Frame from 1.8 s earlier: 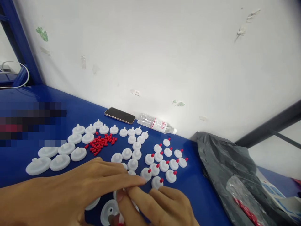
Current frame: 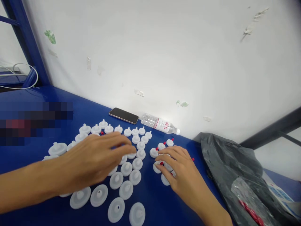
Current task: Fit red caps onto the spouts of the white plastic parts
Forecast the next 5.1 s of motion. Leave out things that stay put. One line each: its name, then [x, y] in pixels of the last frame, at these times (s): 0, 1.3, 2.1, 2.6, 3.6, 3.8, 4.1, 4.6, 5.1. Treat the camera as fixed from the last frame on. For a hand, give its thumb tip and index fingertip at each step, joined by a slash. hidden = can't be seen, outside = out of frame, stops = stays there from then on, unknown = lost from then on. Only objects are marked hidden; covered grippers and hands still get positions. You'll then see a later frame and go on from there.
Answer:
white plastic disc with spout: [137, 214] [148, 172] [140, 179] hidden [152, 170] [152, 170] [152, 170] [152, 170] hidden
white plastic disc with spout: hidden hidden hidden hidden hidden hidden [144, 204] [146, 183] [147, 183]
small red cap: hidden hidden [132, 192] hidden [155, 168] [155, 168] [155, 168] hidden hidden
left hand: [117, 147]/[133, 151] [120, 157]/[133, 163] [133, 194]/[145, 164] unknown
right hand: [158, 164]/[155, 165] [146, 175]/[143, 174] [145, 183]/[136, 184] [130, 200]/[122, 204] outside/[142, 220] outside [144, 207]/[143, 205] [140, 188]/[137, 184] [139, 188]/[140, 187]

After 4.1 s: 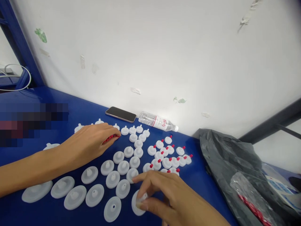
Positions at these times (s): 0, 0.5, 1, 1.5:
white plastic disc with spout: [140, 202] [142, 182] [144, 181] [145, 180]
left hand: [116, 137]/[119, 137] [118, 147]/[132, 148] [121, 146]/[129, 145] [119, 151]/[126, 145]
right hand: [140, 205]/[139, 204] [137, 187]/[134, 182] [135, 186]/[136, 186] [139, 185]/[138, 183]

